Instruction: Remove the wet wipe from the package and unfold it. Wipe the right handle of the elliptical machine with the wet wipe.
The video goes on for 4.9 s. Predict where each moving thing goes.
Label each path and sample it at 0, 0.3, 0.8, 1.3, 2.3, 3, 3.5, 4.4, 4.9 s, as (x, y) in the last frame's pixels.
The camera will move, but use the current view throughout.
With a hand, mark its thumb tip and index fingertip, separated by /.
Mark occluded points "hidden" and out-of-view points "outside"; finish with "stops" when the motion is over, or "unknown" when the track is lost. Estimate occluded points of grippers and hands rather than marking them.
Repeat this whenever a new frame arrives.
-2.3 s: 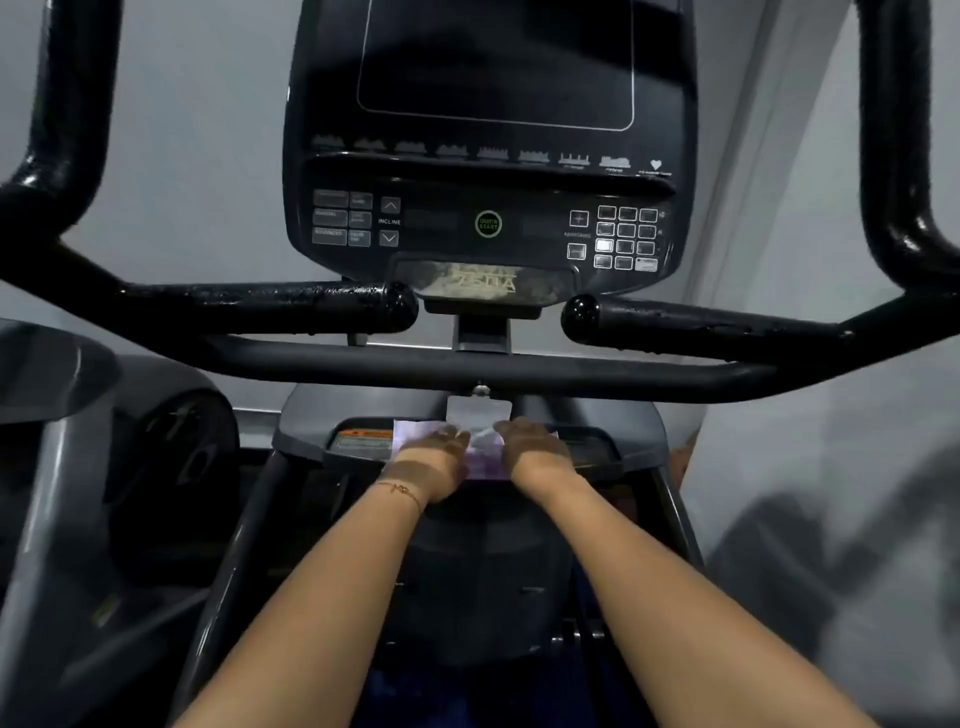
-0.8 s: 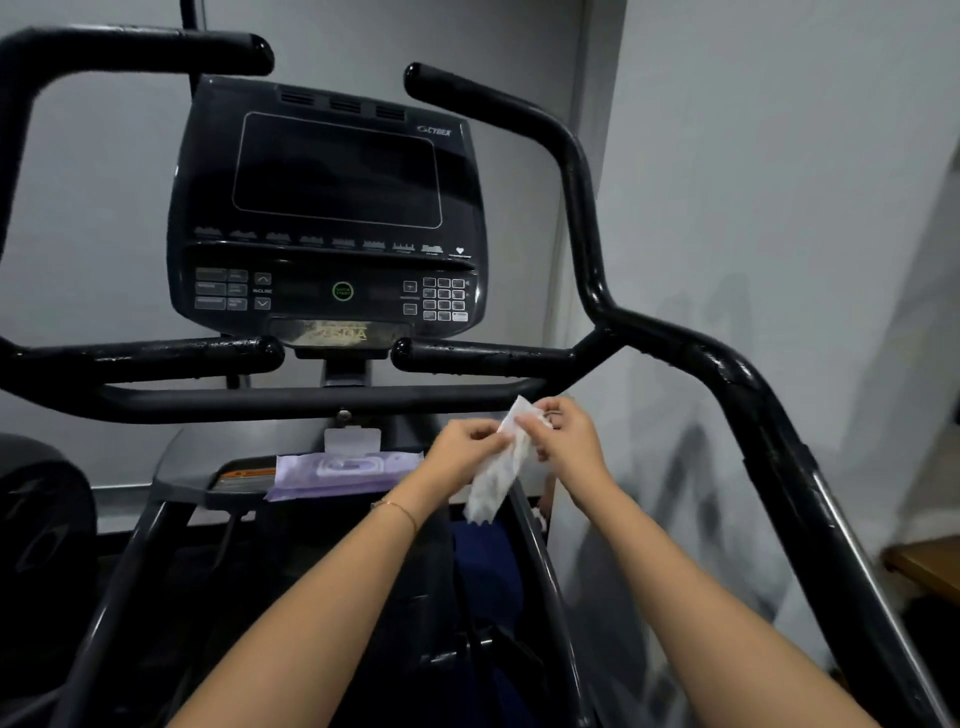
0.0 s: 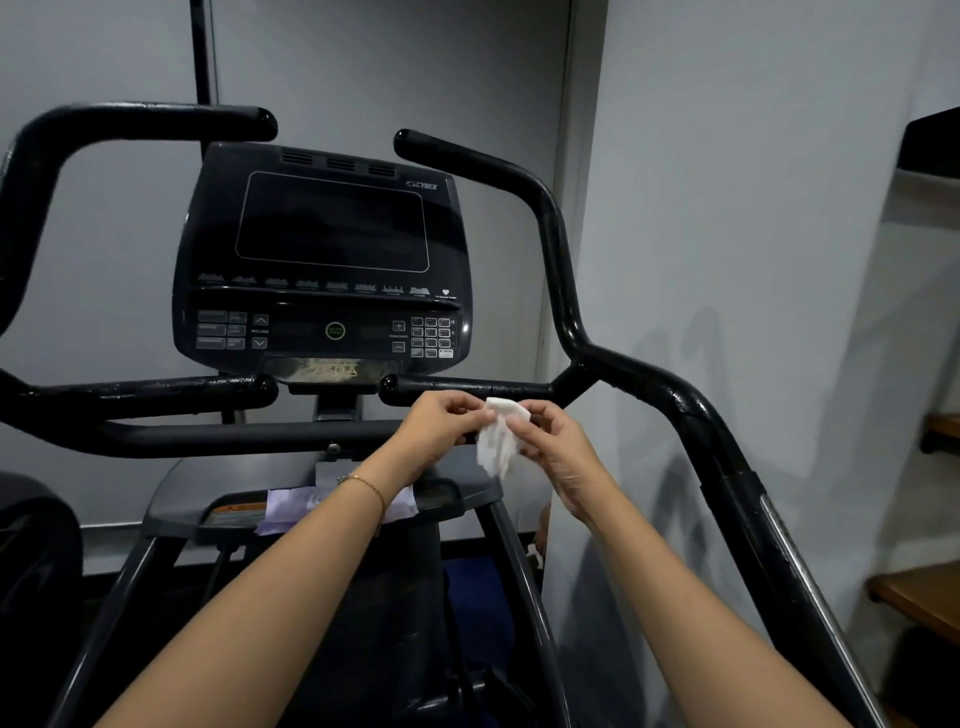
white wet wipe: (499, 434) (511, 410) (432, 373) (441, 374) (409, 372) (435, 377) (458, 373) (491, 379) (500, 377)
left hand: (492, 413)/(493, 415) (439, 378)/(439, 365) (393, 391)/(399, 362) (392, 394)/(394, 367) (394, 394)/(395, 367) (396, 393)/(395, 368) (401, 390)/(405, 347) (400, 391)/(400, 371) (401, 392)/(400, 371)
right hand: (505, 421)/(506, 411) (521, 399)/(519, 387) (429, 372)/(428, 367) (445, 378)/(442, 370) (418, 371)/(414, 370) (446, 380)/(441, 376) (470, 370)/(462, 373) (503, 383)/(495, 383) (514, 376)/(502, 378)

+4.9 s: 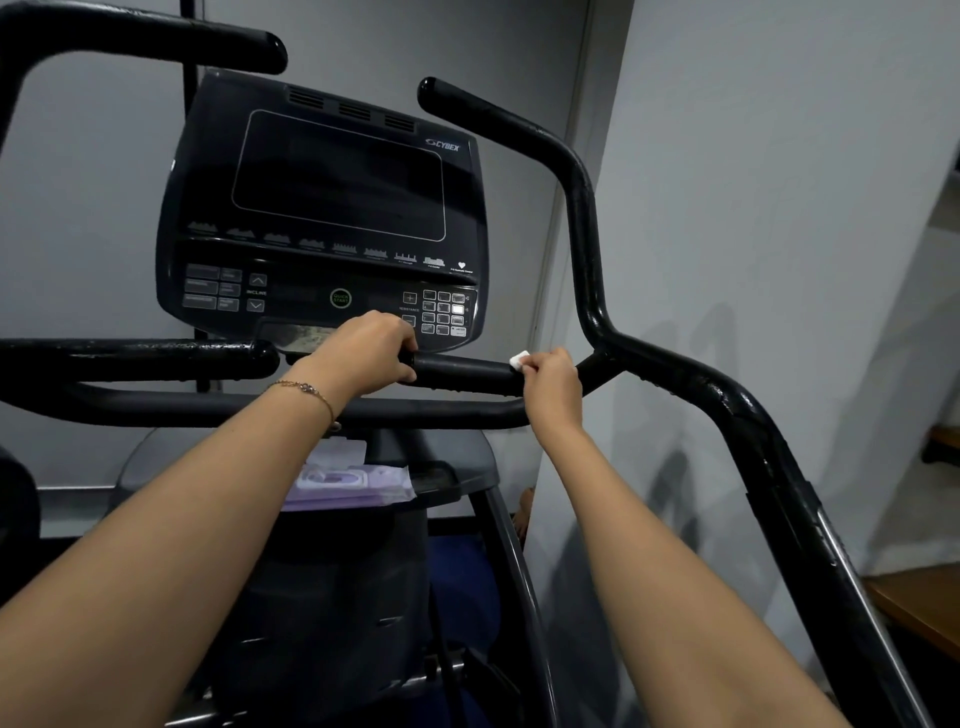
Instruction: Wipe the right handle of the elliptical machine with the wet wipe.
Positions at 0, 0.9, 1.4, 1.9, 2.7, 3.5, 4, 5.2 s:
white wet wipe: (519, 360) (542, 365) (560, 384) (560, 380) (459, 360) (454, 356) (521, 406) (465, 398)
right hand: (535, 360)/(520, 362) (558, 370)/(544, 374) (556, 355)/(554, 355) (540, 365)/(544, 365) (459, 351)/(447, 351) (473, 359)/(460, 350) (528, 406)/(526, 403) (472, 397)/(477, 395)

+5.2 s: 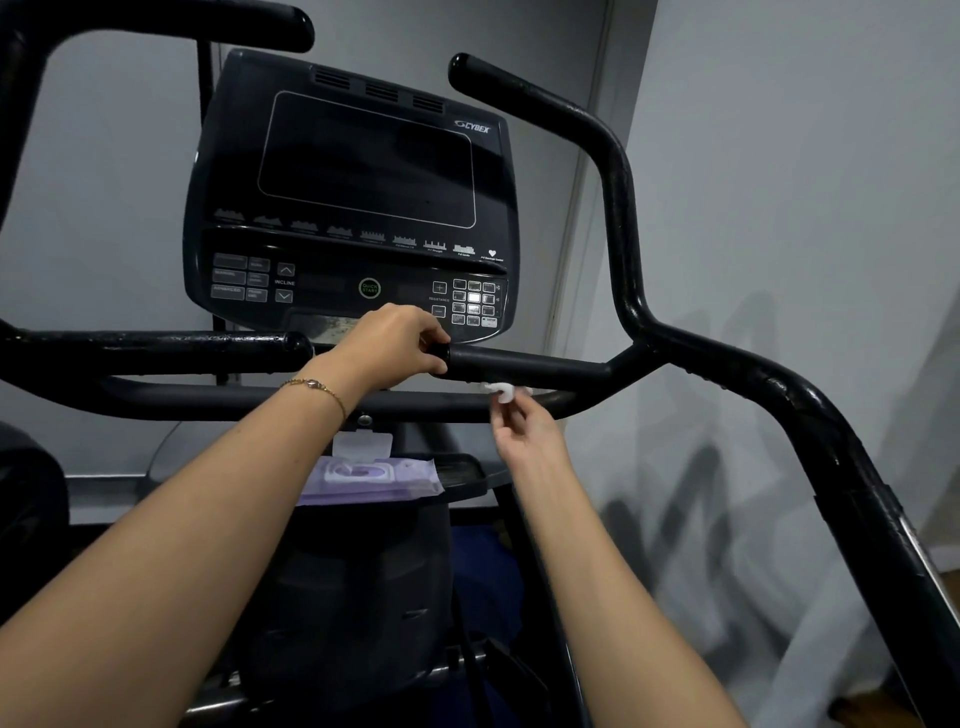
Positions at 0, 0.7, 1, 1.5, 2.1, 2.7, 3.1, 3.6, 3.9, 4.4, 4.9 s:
white wet wipe: (501, 392) (464, 401) (454, 399) (546, 397) (577, 357) (519, 350) (583, 331) (596, 282) (562, 186) (525, 117) (505, 76)
left hand: (445, 364)/(448, 336) (445, 365)/(449, 337) (445, 365)/(449, 337) (444, 364)/(447, 335) (446, 366)/(448, 338) (448, 363)/(450, 338) (565, 305)/(555, 310) (581, 262)/(577, 267) (552, 174)/(551, 180) (431, 81)/(445, 83) (434, 88)/(470, 53)
right hand: (507, 390)/(513, 388) (465, 403)/(472, 392) (456, 398)/(457, 389) (553, 401)/(552, 391) (582, 363)/(575, 363) (534, 354)/(519, 347) (593, 327)/(579, 307) (615, 270)/(608, 260) (554, 190)/(560, 165) (527, 114)/(530, 101) (514, 71)/(514, 64)

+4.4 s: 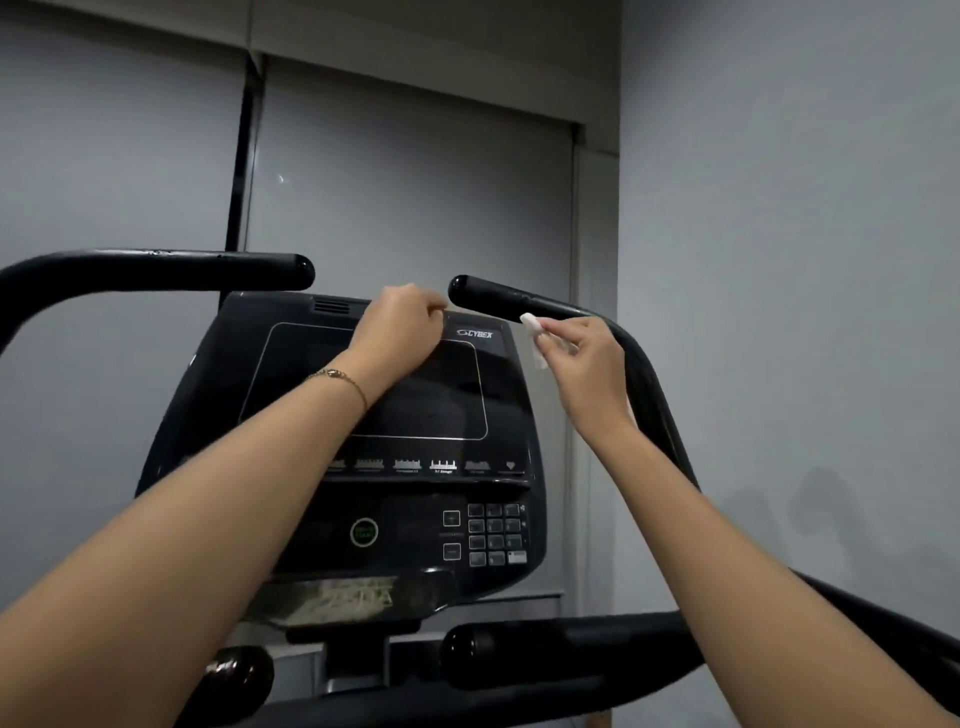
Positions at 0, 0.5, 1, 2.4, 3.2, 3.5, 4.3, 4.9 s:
white wet wipe: (534, 330) (506, 291) (503, 286) (587, 311) (631, 354) (636, 365) (611, 365) (568, 354)
left hand: (432, 306)/(447, 304) (435, 309)/(469, 275) (429, 312)/(467, 273) (450, 307)/(459, 280) (502, 330)/(518, 286) (504, 332)/(516, 287) (483, 320)/(505, 281) (439, 312)/(485, 270)
right hand: (537, 329)/(537, 314) (515, 287)/(513, 279) (520, 279)/(509, 279) (591, 310)/(590, 314) (621, 344)/(631, 350) (636, 362)/(638, 366) (609, 363)/(605, 360) (562, 349)/(566, 343)

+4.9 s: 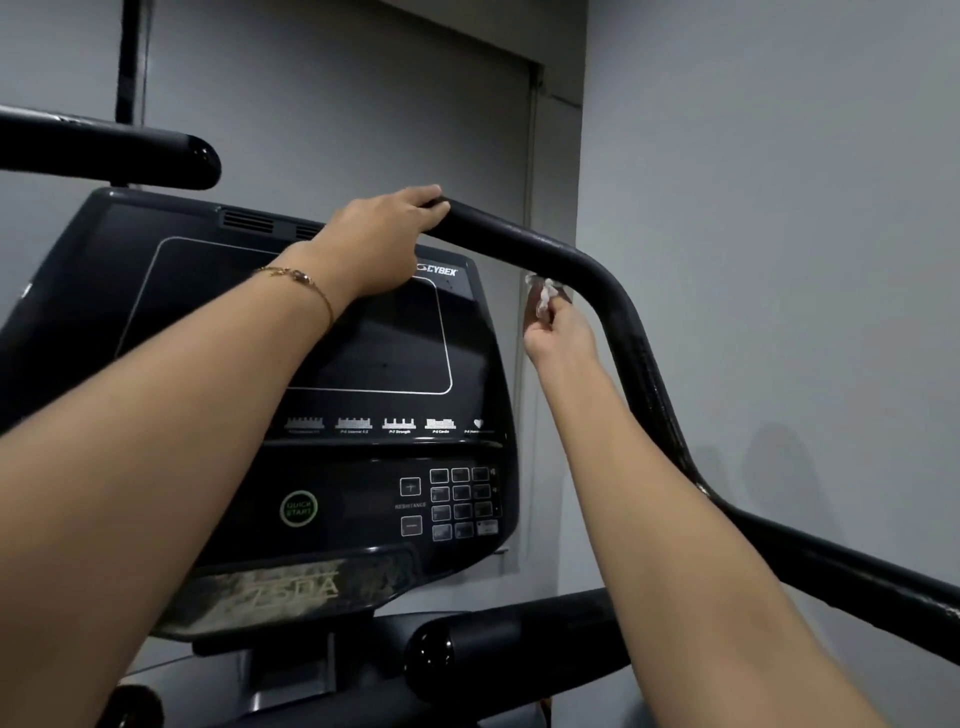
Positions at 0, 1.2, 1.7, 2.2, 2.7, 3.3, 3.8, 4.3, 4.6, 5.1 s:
white wet wipe: (546, 296) (634, 309) (635, 369) (619, 368) (638, 344) (684, 433) (678, 408) (699, 411) (696, 373) (644, 457)
left hand: (395, 233)/(453, 184) (522, 396)/(517, 361) (616, 635)/(603, 581) (616, 628)/(601, 577) (612, 630)/(594, 573) (599, 623)/(591, 567) (598, 618)/(590, 564) (612, 628)/(598, 578) (616, 629)/(601, 581) (619, 633)/(603, 579)
right hand: (539, 290)/(545, 282) (638, 314)/(638, 330) (634, 384)/(654, 378) (642, 376)/(613, 372) (646, 329)/(624, 322) (691, 415)/(663, 412) (674, 397)/(682, 401) (693, 416)/(697, 418) (705, 374)/(698, 390) (659, 456)/(645, 444)

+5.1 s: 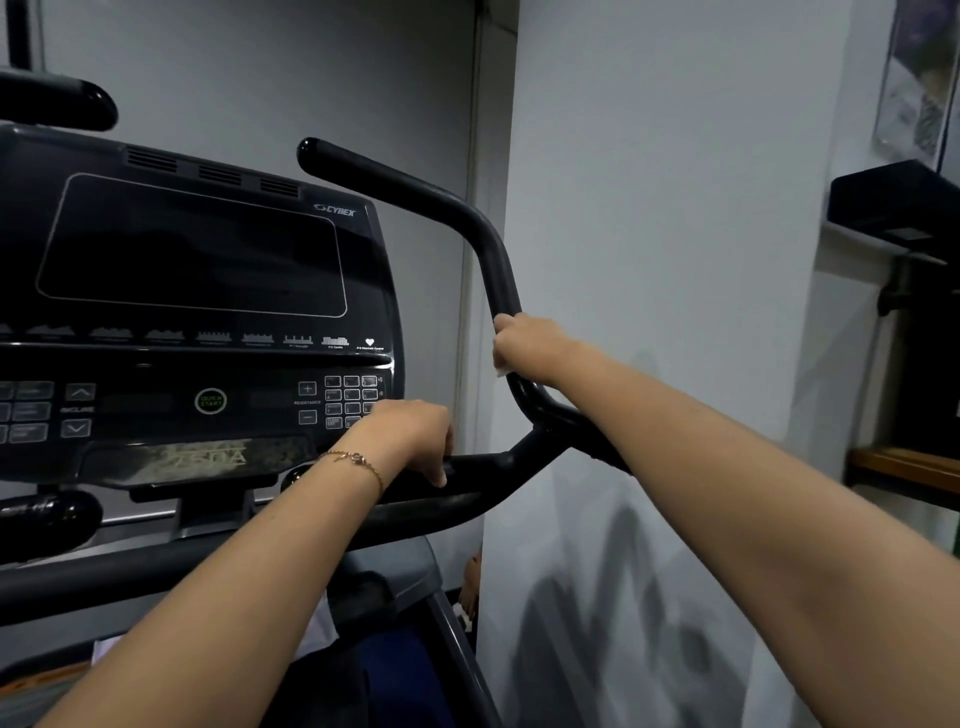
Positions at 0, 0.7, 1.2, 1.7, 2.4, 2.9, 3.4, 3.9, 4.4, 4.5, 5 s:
white wet wipe: (499, 368) (551, 406) (495, 369) (532, 351) (533, 384) (558, 401) (591, 404) (576, 408) (663, 411) (675, 427) (590, 364)
left hand: (448, 479)/(450, 450) (448, 479)/(447, 449) (447, 479)/(443, 447) (447, 478)/(445, 448) (445, 481)/(445, 450) (446, 477)/(444, 446) (442, 480)/(438, 444) (439, 475)/(439, 447) (621, 382)/(629, 430) (651, 391)/(655, 420) (588, 333)/(571, 339)
right hand: (509, 366)/(503, 358) (536, 421)/(540, 416) (514, 381)/(507, 376) (538, 342)/(532, 348) (522, 378)/(535, 383) (553, 404)/(556, 403) (591, 404)/(576, 410) (590, 401)/(571, 406) (677, 392)/(663, 381) (690, 413)/(684, 408) (756, 538)/(737, 500)

